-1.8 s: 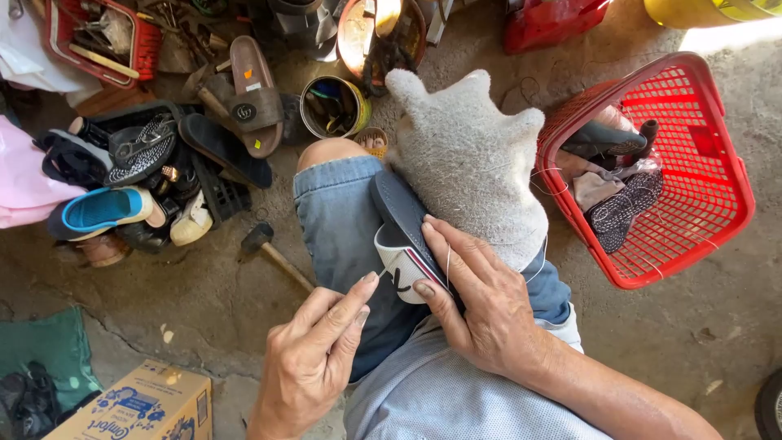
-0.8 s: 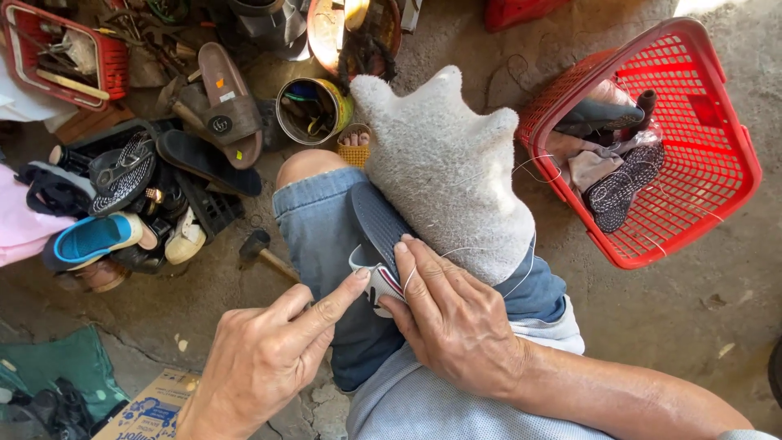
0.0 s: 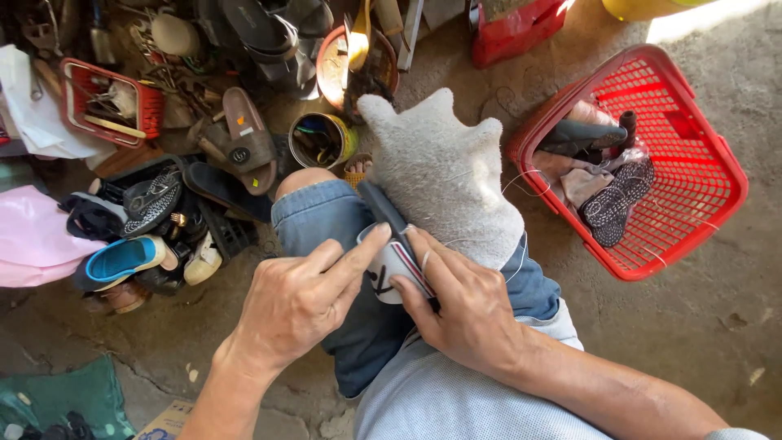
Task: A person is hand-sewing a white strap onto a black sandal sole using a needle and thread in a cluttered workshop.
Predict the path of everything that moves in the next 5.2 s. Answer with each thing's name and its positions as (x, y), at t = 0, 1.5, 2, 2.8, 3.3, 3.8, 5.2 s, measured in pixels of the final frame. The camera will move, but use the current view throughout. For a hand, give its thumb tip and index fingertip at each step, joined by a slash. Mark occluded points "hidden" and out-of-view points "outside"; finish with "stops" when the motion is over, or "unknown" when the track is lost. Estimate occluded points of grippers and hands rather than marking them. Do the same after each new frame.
black slide sandal with white strap: (397, 251) (412, 283) (412, 283) (402, 251) (404, 264) (405, 265) (405, 256)
wooden-handled sewing awl: (357, 254) (281, 338) (281, 338) (341, 223) (353, 236) (343, 241) hidden
white sewing thread: (428, 257) (485, 356) (475, 228) (501, 241) (544, 210) (540, 209) (317, 244)
left hand: (353, 268)/(379, 230) outside (354, 191)/(370, 168) (344, 229)/(343, 233) (361, 236)/(348, 254) (355, 245)/(323, 246) (287, 289)/(308, 287)
right hand: (398, 281)/(412, 241) (597, 247)/(595, 199) (575, 260)/(551, 244) outside/(761, 85) (393, 218)/(395, 213) (411, 236)/(360, 222) (398, 271)/(402, 197)

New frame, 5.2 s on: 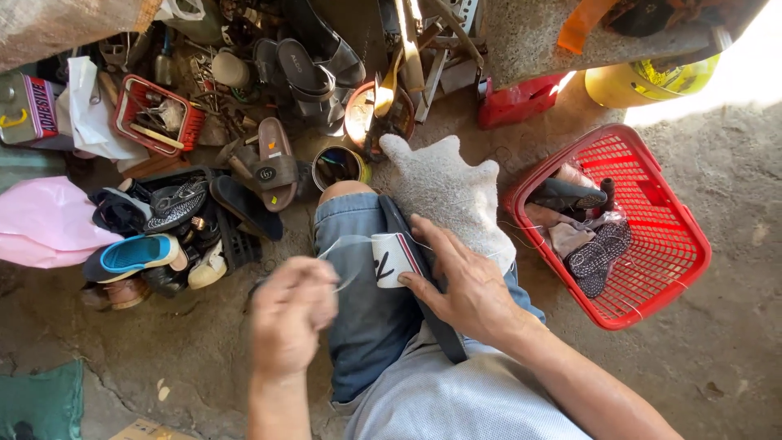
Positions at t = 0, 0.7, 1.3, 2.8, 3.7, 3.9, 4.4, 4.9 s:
black slide sandal with white strap: (413, 271) (413, 274) (413, 274) (395, 267) (390, 266) (387, 263) (395, 256) (404, 268)
wooden-handled sewing awl: hidden hidden hidden (335, 301) (334, 294) (334, 286) (346, 275) (343, 263)
white sewing thread: (346, 242) (441, 289) (445, 303) (469, 255) (469, 267) (470, 269) (481, 252) (432, 221)
left hand: (315, 277)/(333, 277) (413, 315)/(412, 302) (423, 339)/(424, 303) (336, 314)/(368, 268) (335, 303)/(373, 261) (343, 292)/(380, 258) (340, 283)/(376, 256) (338, 277)/(368, 253)
right hand: (407, 281)/(417, 218) (486, 332)/(465, 314) (489, 348)/(470, 330) (391, 286)/(411, 247) (384, 294)/(406, 256) (383, 297)/(403, 257) (396, 289)/(402, 250) (533, 169)/(550, 147)

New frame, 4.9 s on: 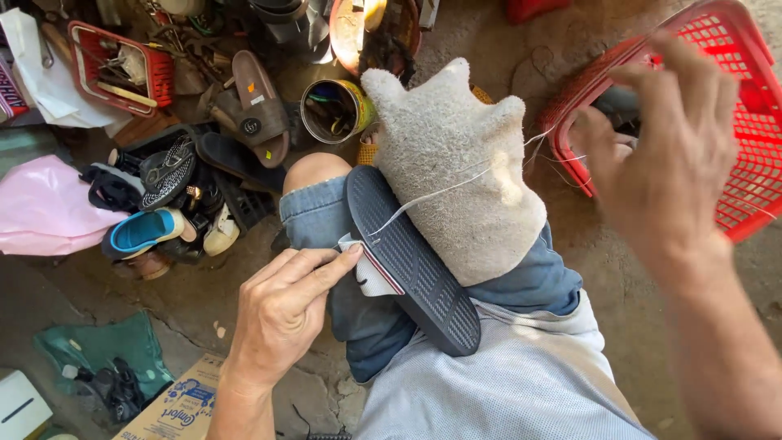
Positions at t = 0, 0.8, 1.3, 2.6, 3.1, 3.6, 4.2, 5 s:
black slide sandal with white strap: (406, 260) (405, 277) (411, 277) (407, 273) (408, 262) (407, 262) (412, 259) (421, 262)
wooden-handled sewing awl: (335, 253) hidden hidden (306, 314) (337, 315) (305, 290) (327, 309) (340, 376)
white sewing thread: (440, 192) (392, 244) (526, 177) (420, 256) (407, 246) (364, 253) (419, 250) (473, 281)
left hand: (328, 279)/(358, 252) (361, 263)/(358, 266) (365, 260)/(339, 282) (354, 301)/(345, 305) (371, 311)/(375, 316) (340, 259)/(319, 265) (368, 293)/(371, 286) (389, 361)/(397, 348)
right hand: (589, 109)/(623, 77) (411, 256)/(395, 239) (430, 270)/(377, 245) (478, 309)/(472, 301) (399, 288)/(407, 212) (398, 287)/(426, 265) (407, 288)/(432, 263) (542, 331)/(566, 344)

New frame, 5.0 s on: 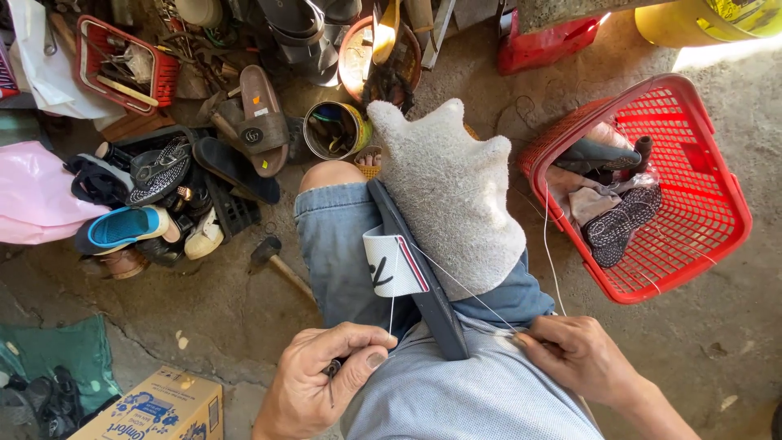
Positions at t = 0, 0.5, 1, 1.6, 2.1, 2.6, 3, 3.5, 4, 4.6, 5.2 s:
black slide sandal with white strap: (413, 266) (413, 266) (413, 266) (405, 269) (400, 260) (393, 259) (390, 257) (386, 254) (381, 252) (402, 264) (402, 263)
wooden-handled sewing awl: (331, 370) (376, 369) (356, 384) (374, 370) (353, 340) (331, 309) (326, 305) (325, 293) (337, 278) (323, 271) (339, 265)
white sewing thread: (462, 287) (463, 268) (417, 264) (434, 281) (425, 251) (415, 248) (412, 250) (407, 265) (404, 264) (412, 225) (400, 247)
left hand: (382, 357)/(389, 345) (401, 340)/(402, 329) (363, 350)/(373, 306) (368, 333)/(379, 302) (371, 329)/(355, 292) (331, 333)/(362, 282) (326, 326)/(357, 276) (328, 313)/(362, 262) (340, 294)/(375, 253) (333, 289)/(363, 264) (344, 280)/(367, 253)
right hand: (520, 342)/(543, 355) (595, 250)/(608, 236) (478, 330)/(495, 358) (442, 299)/(419, 267) (403, 289)/(412, 234) (390, 285)/(406, 235) (390, 286)/(406, 236) (380, 295)/(406, 248) (381, 297)/(402, 249) (452, 211)/(457, 207) (431, 262)/(428, 247)

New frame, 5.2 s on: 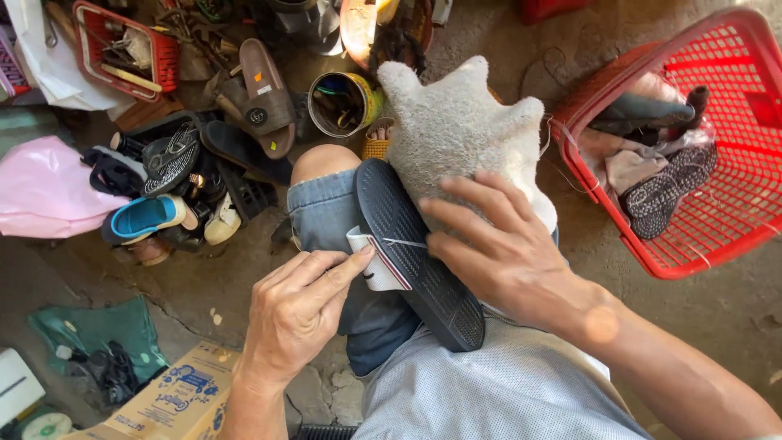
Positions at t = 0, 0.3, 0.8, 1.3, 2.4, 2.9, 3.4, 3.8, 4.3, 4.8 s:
black slide sandal with white strap: (411, 257) (408, 260) (405, 271) (402, 270) (413, 266) (408, 257) (425, 255) stops
wooden-handled sewing awl: (342, 263) (362, 261) (363, 264) (272, 328) (307, 270) (356, 282) (329, 366) (365, 404) (374, 397) (376, 367)
white sewing thread: (406, 242) (409, 255) (410, 238) (345, 275) (419, 247) (418, 242) (395, 282) (477, 245) (425, 305) (431, 303)
left hand: (349, 277)/(371, 249) (354, 274)/(359, 263) (380, 268)/(353, 272) (318, 312)/(264, 350) (343, 247)/(331, 216) (357, 284)/(342, 321) (378, 351)/(381, 344) (421, 402)/(418, 396) (432, 393)/(433, 382) (430, 367)/(435, 357)
right hand: (441, 257)/(437, 241) (441, 304)/(438, 301) (449, 273)/(376, 240) (422, 260)/(372, 237) (421, 312)/(427, 239) (411, 299)/(422, 229) (462, 267)/(457, 254) (603, 244)/(589, 224) (446, 264)/(462, 255) (459, 265)/(438, 230)

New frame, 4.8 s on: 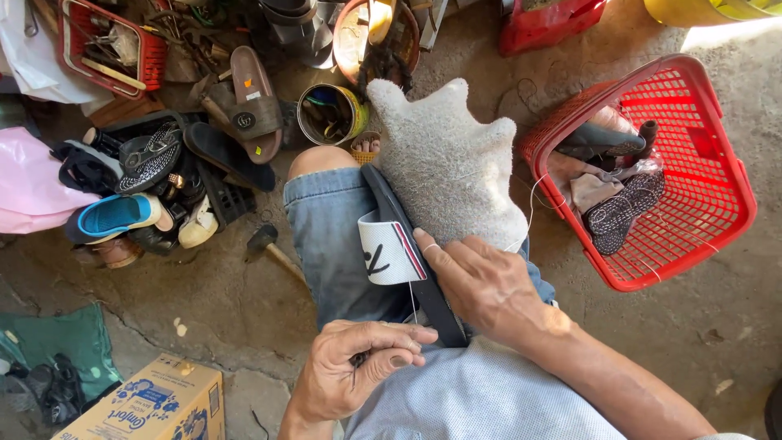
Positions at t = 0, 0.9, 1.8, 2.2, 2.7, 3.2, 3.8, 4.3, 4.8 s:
black slide sandal with white strap: (408, 253) (384, 241) (379, 237) (377, 231) (409, 276) (394, 324) (382, 279) (381, 275) (379, 286)
wooden-handled sewing awl: (358, 361) (317, 297) (321, 282) (334, 266) (328, 273) (345, 302) hidden hidden hidden
white sewing thread: (413, 299) (410, 245) (401, 257) (400, 253) (425, 244) (388, 272) (376, 273) (364, 275) (367, 246)
left hand: (411, 360)/(415, 350) (323, 316)/(344, 276) (317, 304)/(357, 257) (338, 278)/(372, 236) (324, 290)/(368, 266) (332, 301)/(353, 292) (348, 256)/(357, 253) (349, 245)/(353, 249) (354, 258)/(359, 264)
right hand: (440, 264)/(420, 229) (388, 278)/(402, 232) (384, 283)/(400, 241) (382, 281)/(399, 237) (570, 173)/(558, 151) (425, 292)/(407, 254) (419, 281)/(396, 234) (512, 272)/(482, 271) (395, 259)/(384, 247)

